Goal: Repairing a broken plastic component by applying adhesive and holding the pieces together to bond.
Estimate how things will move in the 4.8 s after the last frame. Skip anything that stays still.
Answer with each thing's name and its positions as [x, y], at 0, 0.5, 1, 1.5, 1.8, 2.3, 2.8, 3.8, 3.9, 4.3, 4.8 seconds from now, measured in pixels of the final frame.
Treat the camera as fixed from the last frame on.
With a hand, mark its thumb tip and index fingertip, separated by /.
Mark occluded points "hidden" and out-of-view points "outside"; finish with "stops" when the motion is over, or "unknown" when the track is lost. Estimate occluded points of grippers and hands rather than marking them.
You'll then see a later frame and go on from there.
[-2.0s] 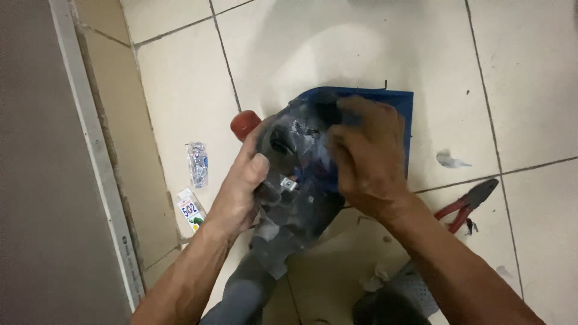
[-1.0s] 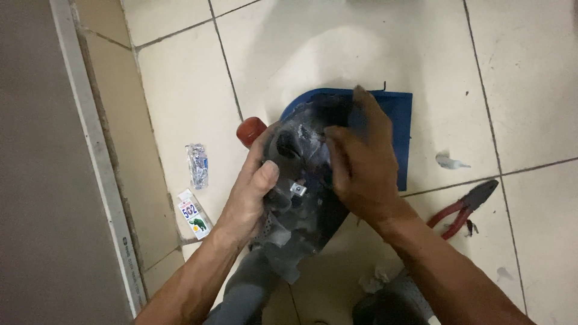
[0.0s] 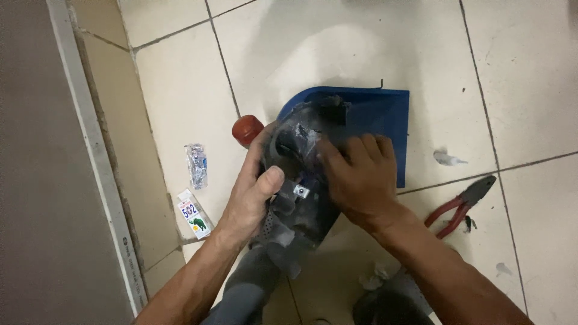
gray plastic housing with orange lamp: [299, 188] [301, 189] [299, 189] [302, 188] [301, 188] [301, 188] [305, 191] [292, 179] [295, 178] [307, 179] [301, 176]
small white glue bottle: [447, 159] [447, 159] [447, 159] [447, 159] [447, 159] [447, 159] [447, 159] [447, 159] [447, 159] [451, 162] [434, 153]
left hand: [284, 172]/[273, 123] [284, 174]/[273, 124] [281, 172]/[269, 124] [287, 170]/[276, 124] [284, 168]/[275, 125] [283, 169]/[274, 126] [290, 172]/[278, 128] [265, 156]/[261, 117] [269, 154]/[266, 114] [287, 153]/[283, 109] [277, 153]/[270, 108]
right hand: [322, 151]/[320, 139] [322, 155]/[309, 138] [324, 159]/[309, 141] [333, 161]/[303, 140] [332, 164]/[301, 143] [336, 161]/[321, 140] [335, 159]/[312, 140] [392, 184]/[395, 189] [410, 187]/[425, 191] [438, 163]/[462, 154] [425, 154]/[431, 145]

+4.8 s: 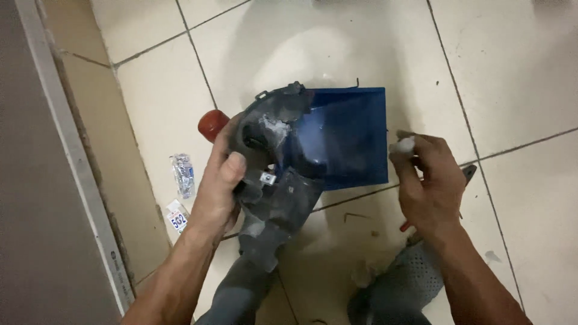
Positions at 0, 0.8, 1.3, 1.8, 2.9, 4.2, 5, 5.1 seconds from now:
gray plastic housing with orange lamp: [274, 177] [284, 188] [288, 189] [289, 189] [283, 189] [286, 189] [253, 181] [242, 179]
small white glue bottle: [405, 145] [327, 144] [324, 143] [323, 141] [430, 154] [417, 160] stops
left hand: [243, 156]/[242, 113] [261, 170]/[263, 125] [265, 174]/[271, 127] [267, 175]/[269, 126] [257, 171]/[263, 126] [265, 169]/[254, 123] [202, 157]/[224, 122] [188, 158]/[212, 125]
right hand: [397, 147]/[402, 138] [346, 155]/[338, 138] [345, 149]/[334, 137] [338, 150]/[332, 135] [415, 159]/[428, 153] [414, 162]/[417, 153] [413, 179]/[429, 173] [376, 186]/[384, 182]

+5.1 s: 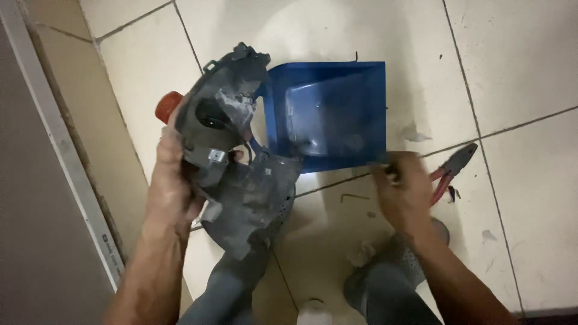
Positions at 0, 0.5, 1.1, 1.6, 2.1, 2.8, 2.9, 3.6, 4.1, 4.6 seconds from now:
gray plastic housing with orange lamp: [233, 156] [219, 168] [234, 168] [239, 168] [248, 169] stops
left hand: [173, 133]/[200, 99] [162, 154]/[197, 107] [185, 145]/[221, 116] [198, 147]/[218, 112] [213, 146]/[226, 112] [211, 146]/[226, 114] [211, 145]/[227, 112] [214, 148]/[229, 115] [216, 147]/[231, 115] [219, 144]/[229, 111]
right hand: [374, 164]/[382, 161] [304, 147]/[299, 126] [297, 146]/[296, 132] [305, 148]/[306, 138] [295, 137]/[294, 133] [304, 137]/[297, 130] [303, 137]/[295, 129] [306, 143]/[303, 136] [294, 153]/[301, 160] [278, 143]/[282, 140]

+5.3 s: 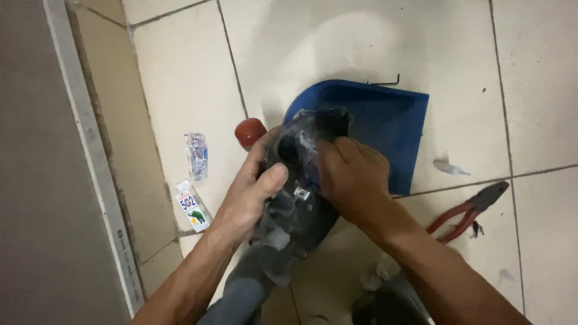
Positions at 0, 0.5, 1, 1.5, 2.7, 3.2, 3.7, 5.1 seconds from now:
gray plastic housing with orange lamp: [298, 193] [298, 193] [299, 193] [300, 193] [302, 194] [300, 189] [307, 185] [296, 178]
small white glue bottle: [449, 169] [449, 169] [449, 169] [449, 169] [449, 169] [449, 169] [449, 169] [398, 137]
left hand: [285, 167]/[276, 128] [285, 164]/[277, 127] [284, 162]/[276, 128] [286, 164]/[277, 128] [290, 169]/[283, 130] [284, 163]/[277, 126] [289, 160]/[282, 118] [268, 145]/[268, 106]
right hand: [317, 147]/[328, 159] [320, 164]/[302, 146] [327, 168]/[309, 146] [324, 170]/[309, 148] [329, 173]/[310, 142] [355, 188]/[356, 178] [394, 194]/[398, 199] [411, 145]/[407, 127]

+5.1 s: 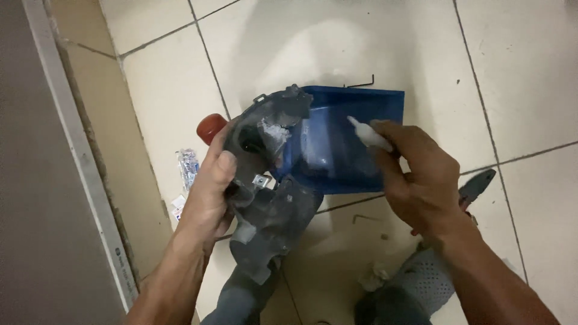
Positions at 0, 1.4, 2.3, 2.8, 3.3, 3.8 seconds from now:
small white glue bottle: [368, 135] [310, 136] [372, 130] [438, 151] [442, 148] [445, 146]
left hand: [231, 152]/[242, 117] [245, 157]/[262, 123] [235, 158]/[258, 125] [232, 161]/[262, 123] [230, 162]/[260, 124] [247, 146]/[262, 120]
right hand: [381, 142]/[374, 125] [334, 136]/[323, 130] [373, 147]/[382, 128] [428, 155]/[440, 147] [432, 149]/[444, 142] [432, 144]/[431, 140]

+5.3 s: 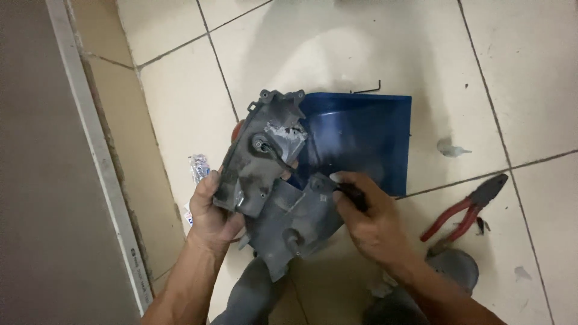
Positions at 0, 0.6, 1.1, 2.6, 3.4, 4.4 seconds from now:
gray plastic housing with orange lamp: [278, 185] [275, 194] [267, 200] [306, 213] [281, 205] [245, 207]
blue plastic dustpan: [348, 144] [348, 144] [348, 144] [348, 144] [348, 144] [331, 117]
left hand: [215, 173]/[247, 150] [228, 186]/[250, 145] [246, 180]/[248, 153] [313, 190]/[304, 167] [274, 169]/[273, 155] [197, 162]/[218, 162]
right hand: [341, 196]/[337, 181] [338, 200]/[336, 183] [329, 205]/[326, 189] [367, 202]/[375, 140] [400, 155]/[395, 124] [366, 150]/[375, 146]

